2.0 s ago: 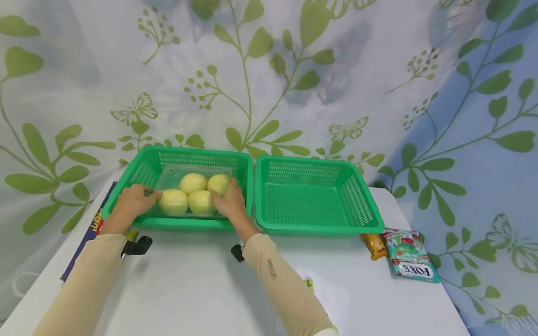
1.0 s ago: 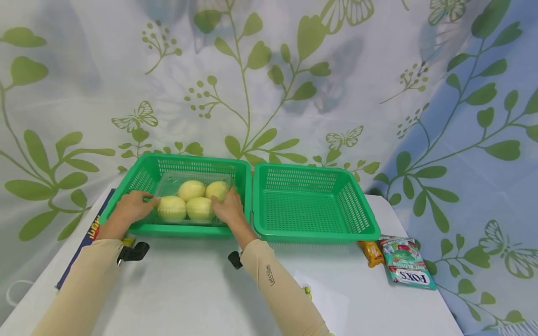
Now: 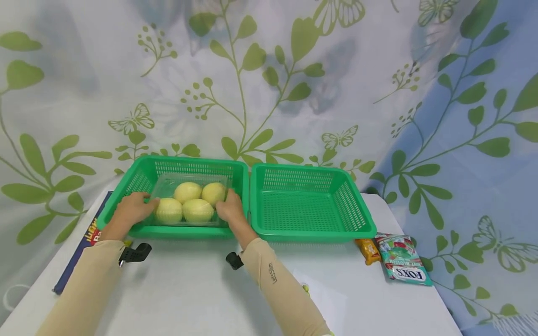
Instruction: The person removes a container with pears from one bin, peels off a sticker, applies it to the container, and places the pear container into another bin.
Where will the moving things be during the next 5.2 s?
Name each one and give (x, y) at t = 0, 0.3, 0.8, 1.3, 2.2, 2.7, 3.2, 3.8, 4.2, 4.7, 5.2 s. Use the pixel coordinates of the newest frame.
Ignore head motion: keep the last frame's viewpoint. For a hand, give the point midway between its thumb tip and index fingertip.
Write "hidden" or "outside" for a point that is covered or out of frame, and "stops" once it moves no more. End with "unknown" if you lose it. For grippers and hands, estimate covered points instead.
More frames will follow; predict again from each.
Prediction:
left hand: (153, 197) (154, 197) (152, 197) (152, 196) (143, 195) (145, 195) (145, 194) (146, 190) stops
right hand: (229, 196) (229, 196) (227, 197) (227, 193) (227, 189) (229, 187) (234, 188) stops

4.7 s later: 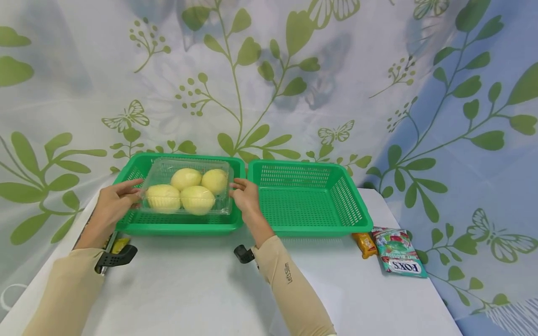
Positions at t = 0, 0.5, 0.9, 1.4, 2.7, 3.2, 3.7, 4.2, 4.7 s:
clear plastic container of pears: (187, 187) (186, 187) (189, 189) (192, 189) (193, 190) (195, 190) (197, 192) (201, 193) (203, 195)
left hand: (144, 186) (143, 187) (146, 187) (148, 187) (149, 188) (150, 186) (153, 187) (155, 189) (156, 191)
right hand: (236, 186) (234, 185) (237, 187) (240, 188) (245, 188) (247, 188) (250, 186) (255, 186) (258, 188)

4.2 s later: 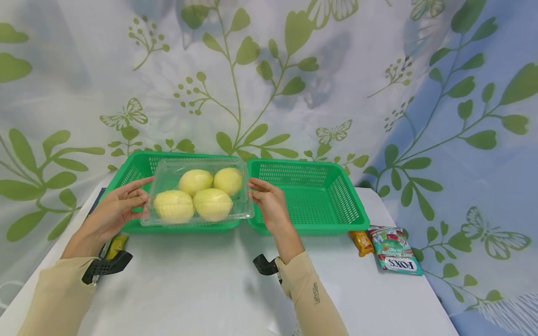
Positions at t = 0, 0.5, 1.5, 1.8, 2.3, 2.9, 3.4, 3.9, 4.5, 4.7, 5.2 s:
clear plastic container of pears: (199, 191) (201, 193) (203, 199) (205, 199) (209, 205) (210, 211) (212, 218) (218, 230) (218, 241) (218, 246) (220, 251)
left hand: (153, 187) (155, 189) (157, 193) (158, 194) (160, 200) (160, 205) (160, 213) (164, 222) (164, 233) (165, 236) (167, 241)
right hand: (253, 185) (256, 187) (261, 192) (263, 193) (269, 198) (271, 203) (275, 210) (281, 219) (282, 231) (282, 235) (282, 241)

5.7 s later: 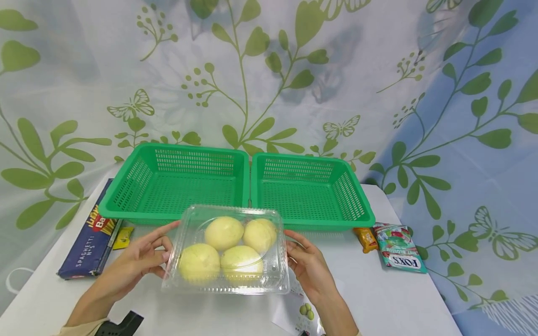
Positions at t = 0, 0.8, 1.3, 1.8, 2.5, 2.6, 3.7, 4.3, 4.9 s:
clear plastic container of pears: (228, 249) (228, 261) (227, 269) (227, 270) (228, 269) (228, 268) (230, 261) stops
left hand: (177, 238) (180, 251) (180, 261) (182, 263) (183, 263) (183, 262) (187, 254) stops
right hand: (288, 240) (286, 251) (284, 258) (284, 258) (283, 258) (283, 257) (290, 247) (306, 259) (304, 266)

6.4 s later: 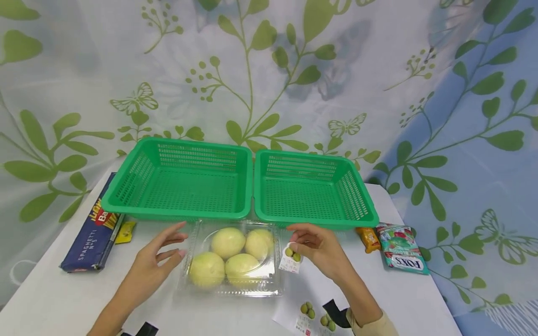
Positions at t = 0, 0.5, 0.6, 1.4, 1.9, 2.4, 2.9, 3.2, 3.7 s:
pear label sticker: (292, 258) (241, 256) (239, 252) (238, 245) (237, 247) stops
left hand: (191, 238) (238, 264) (240, 267) (240, 268) (242, 269) (244, 267) (241, 253) (240, 249) (235, 249)
right hand: (291, 239) (239, 234) (237, 234) (237, 230) (237, 233) (242, 238) (242, 250) (242, 250) (244, 255)

